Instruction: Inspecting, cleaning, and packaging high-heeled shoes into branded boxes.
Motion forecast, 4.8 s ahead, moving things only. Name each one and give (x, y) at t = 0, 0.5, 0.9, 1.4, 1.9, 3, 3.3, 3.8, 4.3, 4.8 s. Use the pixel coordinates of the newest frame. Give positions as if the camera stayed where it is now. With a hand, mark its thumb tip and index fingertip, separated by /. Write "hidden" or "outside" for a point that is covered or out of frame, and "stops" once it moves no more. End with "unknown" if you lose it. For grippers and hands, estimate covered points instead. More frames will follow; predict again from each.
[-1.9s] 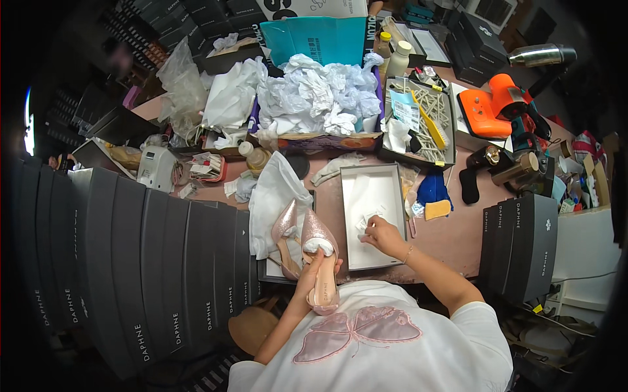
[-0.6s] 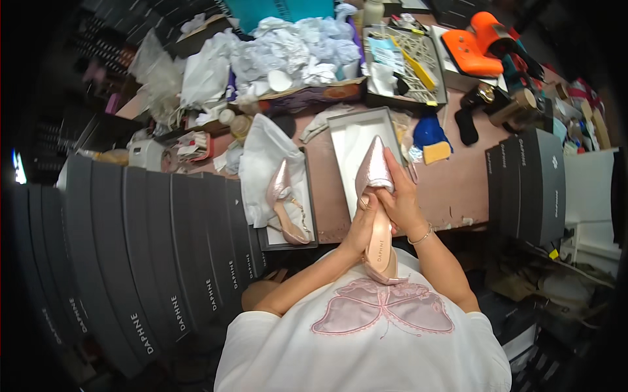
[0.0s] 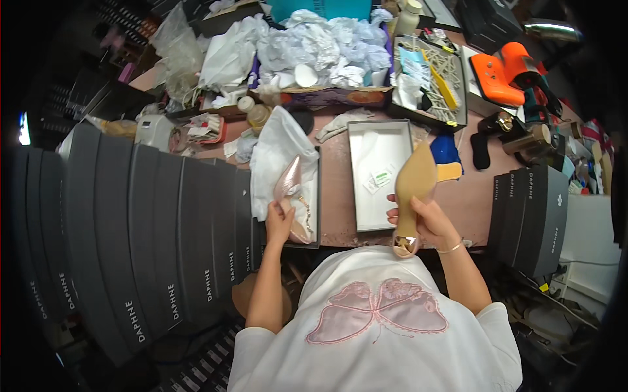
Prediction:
pink glitter high-heeled shoe: (413, 196) (394, 189) (391, 190) (392, 164) stops
pink glitter high-heeled shoe: (290, 196) (293, 205) (344, 207) (355, 235) (353, 239) (340, 222) (333, 224) (333, 220) (300, 218) (291, 263)
small beige cleaning rag: (422, 148) (422, 148) (422, 148) (422, 148) (412, 137) (351, 236) (343, 230) (366, 204) (385, 181) (322, 132)
left hand: (289, 206)/(277, 200) (306, 213)/(319, 226) (351, 224)/(353, 253) (351, 195)/(370, 197) (347, 202)/(363, 201) (331, 185)/(358, 193) (321, 191)/(349, 192) (320, 188)/(347, 190) (282, 189)/(302, 184) (276, 231)/(296, 229)
right hand: (408, 201)/(395, 196) (405, 209)/(379, 196) (392, 212)/(383, 193) (366, 207)/(362, 182) (403, 142)/(412, 134) (339, 236)/(349, 230) (334, 226)/(347, 225) (325, 206)/(334, 202) (396, 168)/(378, 167) (327, 140)/(318, 131)

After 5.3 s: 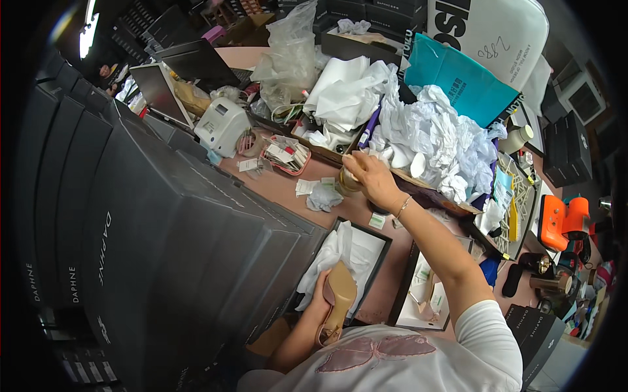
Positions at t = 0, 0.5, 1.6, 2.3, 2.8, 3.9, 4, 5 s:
pink glitter high-heeled shoe: (429, 299) (429, 299) (429, 299) (429, 299) (429, 299) (429, 299) (429, 299) (411, 287)
pink glitter high-heeled shoe: (337, 299) (346, 310) (349, 309) (377, 330) (373, 321) (371, 312) (371, 312) (355, 268)
small beige cleaning rag: (354, 160) (404, 170) (385, 214) hidden hidden hidden hidden (419, 362)
clear plastic bottle with white cap: (349, 178) (365, 176) (355, 178) stops
left hand: (327, 270)/(349, 274) (339, 279)/(366, 277) (336, 276)/(367, 276) (396, 305)/(413, 302) (382, 297)/(402, 292) (385, 285)/(406, 295) (385, 284)/(405, 294) (403, 251)/(443, 260)
right hand: (360, 179)/(347, 160) (393, 174)/(403, 151) (380, 205)/(383, 197) (418, 306)/(424, 289) (390, 293)/(395, 274) (393, 326)/(396, 313) (397, 321)/(401, 307) (409, 336)/(397, 333)

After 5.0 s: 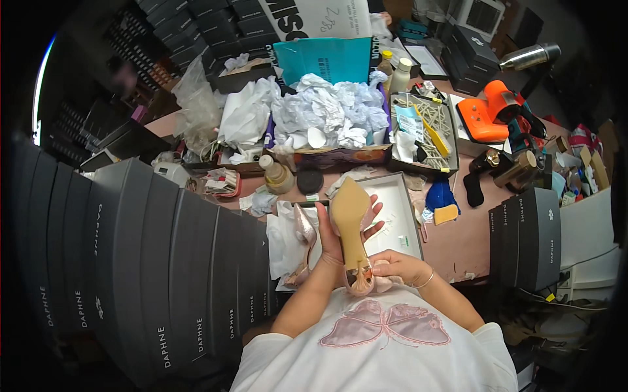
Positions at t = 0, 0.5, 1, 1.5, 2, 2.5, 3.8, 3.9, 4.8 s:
pink glitter high-heeled shoe: (352, 230) (352, 273) (354, 264) (350, 265) (351, 261) (354, 268) (346, 269) (345, 271) (387, 242)
small beige cleaning rag: (381, 282) (352, 256) hidden hidden hidden hidden hidden hidden (413, 198)
left hand: (319, 200)/(363, 193) (341, 242)/(371, 247) (340, 245)/(370, 252) (336, 245)/(366, 250) (333, 238)/(370, 245) (334, 245)/(373, 247) (327, 241)/(362, 243) (320, 239)/(353, 236) (320, 252)/(304, 241)
right hand: (370, 269)/(360, 274) (351, 257)/(358, 251) (345, 253)/(335, 230) (336, 271)/(321, 252) (384, 193)/(383, 174) (365, 234)/(360, 211) (344, 226)/(337, 211) (338, 244)/(331, 228) (404, 263)/(394, 258)

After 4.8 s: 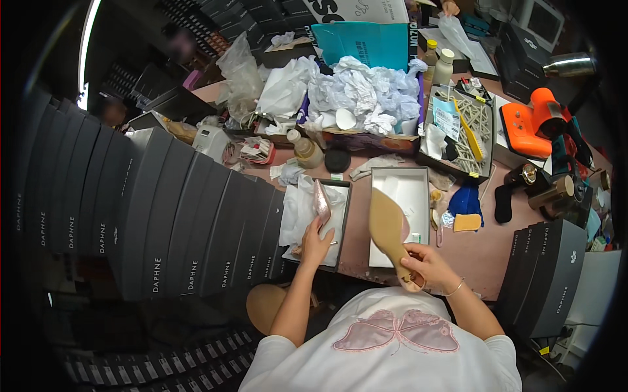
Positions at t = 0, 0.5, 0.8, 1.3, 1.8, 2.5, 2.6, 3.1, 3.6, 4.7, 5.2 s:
pink glitter high-heeled shoe: (392, 235) (390, 226) (396, 237) (393, 247) (395, 246) (477, 252) (482, 252) (480, 261) stops
pink glitter high-heeled shoe: (320, 214) (339, 229) (347, 237) (356, 239) (359, 239) (400, 231) (398, 231) (377, 251) (318, 266) (361, 245) (353, 234)
left hand: (331, 230)/(318, 217) (335, 263)/(344, 254) (340, 280)/(352, 268) (352, 267)/(363, 261) (356, 256)/(370, 253) (396, 249)/(409, 251) (398, 248)/(409, 248) (381, 274)/(392, 259) (313, 272)/(321, 271) (356, 244)/(370, 248) (351, 241)/(362, 246)
right hand: (402, 261)/(395, 253) (388, 262)/(382, 255) (384, 276)/(378, 265) (387, 273)/(381, 266) (393, 266)/(386, 257) (472, 268)/(477, 262) (469, 265)/(484, 249) (387, 280)/(366, 288) (379, 321)/(367, 317) (394, 255)/(395, 251) (388, 256)/(387, 244)

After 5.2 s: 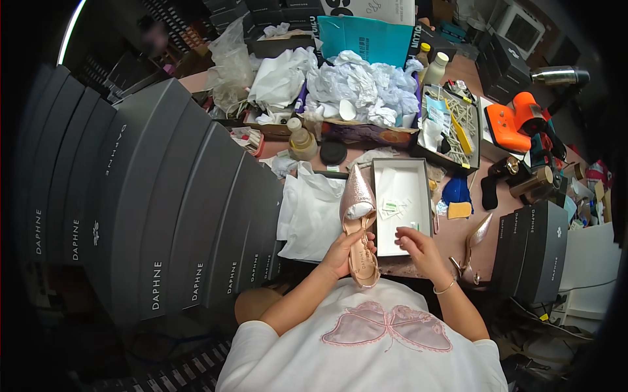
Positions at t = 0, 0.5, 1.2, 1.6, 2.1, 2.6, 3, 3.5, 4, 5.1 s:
pink glitter high-heeled shoe: (359, 223) (393, 221) (415, 237) (375, 263) (363, 310) (373, 292) (379, 268) (363, 229) (435, 254) (389, 216)
white fabric dust bag: (311, 214) (311, 214) (316, 191) (331, 220) (335, 285) (371, 289) (379, 268) (365, 221) (436, 250) (395, 205)
left hand: (359, 230)/(370, 235) (348, 225)/(342, 211) (334, 190)/(337, 188) (311, 246)/(320, 230) (342, 309)/(353, 304) (376, 359)/(391, 359) (391, 340)/(407, 333) (347, 234)/(347, 222) (398, 256)/(408, 240) (392, 210)/(397, 208)
right hand: (400, 241)/(397, 230) (393, 263)/(396, 231) (449, 260)/(410, 237) (398, 254)/(368, 247) (385, 306)/(359, 290) (357, 275)/(349, 259) (367, 254)/(362, 244) (390, 281)/(383, 271) (435, 260)/(424, 254) (381, 253)/(388, 228)

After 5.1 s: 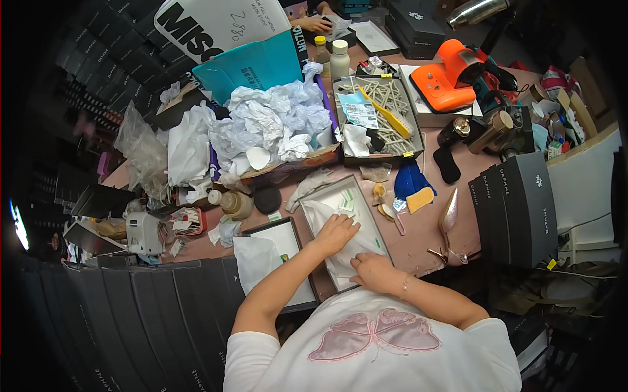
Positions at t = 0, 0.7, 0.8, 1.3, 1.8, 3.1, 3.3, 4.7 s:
pink glitter high-heeled shoe: (448, 225) (448, 225) (448, 225) (433, 227) (404, 238) (358, 284) (352, 302) (371, 245)
pink glitter high-heeled shoe: (345, 245) (342, 253) (339, 256) (340, 256) (340, 256) hidden hidden hidden
white fabric dust bag: (343, 240) (353, 256) (348, 257) stops
white fabric dust bag: (257, 262) (257, 262) (257, 262) (257, 262) (257, 262) (319, 256) (318, 268) (369, 247)
left hand: (350, 233)/(354, 228) (334, 258)/(331, 237) (330, 263)/(325, 237) (427, 241)/(415, 233) (401, 267)/(384, 240) (292, 278)/(294, 272) (303, 291)/(297, 279) (354, 302)/(349, 272)
right hand: (355, 281)/(352, 254) (358, 286)/(361, 269) (409, 270)/(423, 250) (446, 266)/(446, 260) (434, 290)/(418, 269) (374, 294)/(344, 274) (366, 309)/(336, 299) (368, 266)/(354, 247)

